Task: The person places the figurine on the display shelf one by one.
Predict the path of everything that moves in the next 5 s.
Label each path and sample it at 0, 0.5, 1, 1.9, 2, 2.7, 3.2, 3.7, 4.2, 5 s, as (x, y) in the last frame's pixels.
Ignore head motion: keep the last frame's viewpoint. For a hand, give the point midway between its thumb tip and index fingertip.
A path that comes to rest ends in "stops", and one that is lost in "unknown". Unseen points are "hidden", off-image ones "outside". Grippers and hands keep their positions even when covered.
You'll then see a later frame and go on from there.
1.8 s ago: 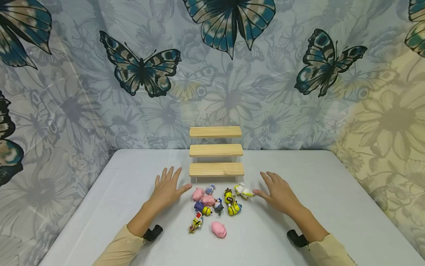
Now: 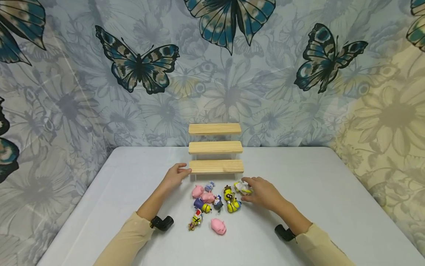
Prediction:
yellow Pikachu figurine with white hood: (242, 188) (241, 188) (241, 187) (244, 188) (245, 187) (247, 181) (244, 173) (232, 162) (218, 158) (200, 159)
right hand: (247, 191) (248, 191) (248, 190) (252, 191) (251, 190) (253, 184) (250, 174) (238, 165) (226, 162) (207, 163)

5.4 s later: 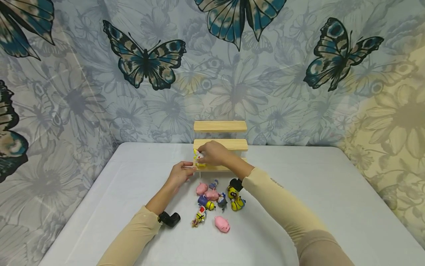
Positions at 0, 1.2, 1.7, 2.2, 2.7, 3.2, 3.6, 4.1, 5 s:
yellow minion figurine in gray outfit: (238, 204) (238, 204) (238, 204) (235, 205) (237, 200) (240, 199) (241, 197) (241, 196) (243, 183)
right hand: (203, 158) (233, 174) (238, 202) (240, 209) (245, 213) (246, 209) (248, 207) (249, 205) (250, 187)

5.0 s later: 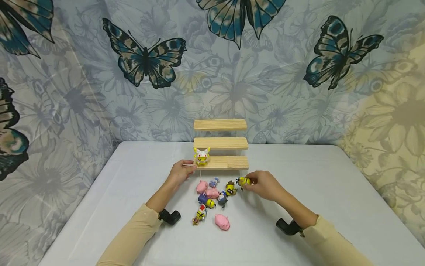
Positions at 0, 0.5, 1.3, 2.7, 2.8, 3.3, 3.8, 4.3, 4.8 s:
yellow minion figurine in gray outfit: (244, 182) (240, 170) (225, 158) (216, 159) stops
yellow minion figurine in brown outfit: (230, 188) (230, 188) (230, 188) (230, 188) (230, 188) (230, 188) (230, 192) (241, 196) (245, 198)
right hand: (250, 185) (246, 172) (229, 160) (226, 158) (228, 161) (232, 185) (232, 192) (241, 195) (246, 199)

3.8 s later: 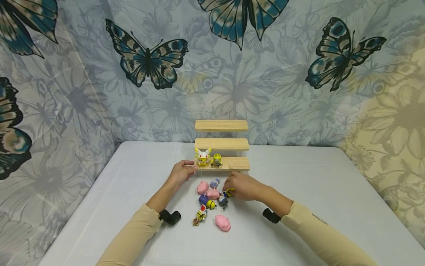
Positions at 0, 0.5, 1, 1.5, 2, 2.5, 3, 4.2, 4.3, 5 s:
yellow minion figurine in brown outfit: (230, 193) (242, 197) (245, 199) (246, 188) (242, 174) (240, 166) (237, 161) (231, 158) stops
right hand: (233, 193) (242, 196) (246, 200) (248, 188) (246, 172) (244, 164) (242, 161) (234, 156) (235, 156) (239, 154)

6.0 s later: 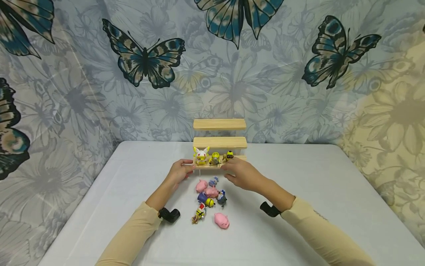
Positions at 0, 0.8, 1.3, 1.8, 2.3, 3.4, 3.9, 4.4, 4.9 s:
small light blue figurine: (213, 182) (213, 182) (213, 182) (213, 182) (214, 183) (226, 179) (237, 178) (242, 173) (244, 161)
right hand: (228, 174) (218, 183) (218, 184) (219, 184) (220, 185) (229, 183) (240, 181) (245, 176) (247, 163)

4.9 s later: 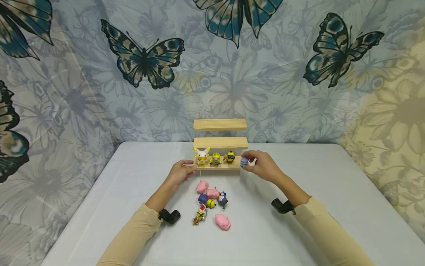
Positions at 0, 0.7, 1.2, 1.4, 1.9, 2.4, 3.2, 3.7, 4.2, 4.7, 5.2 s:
right hand: (248, 163) (245, 158) (245, 157) (249, 153) (246, 160) (236, 180) (228, 197) (224, 202) (225, 201) (227, 200) (231, 199)

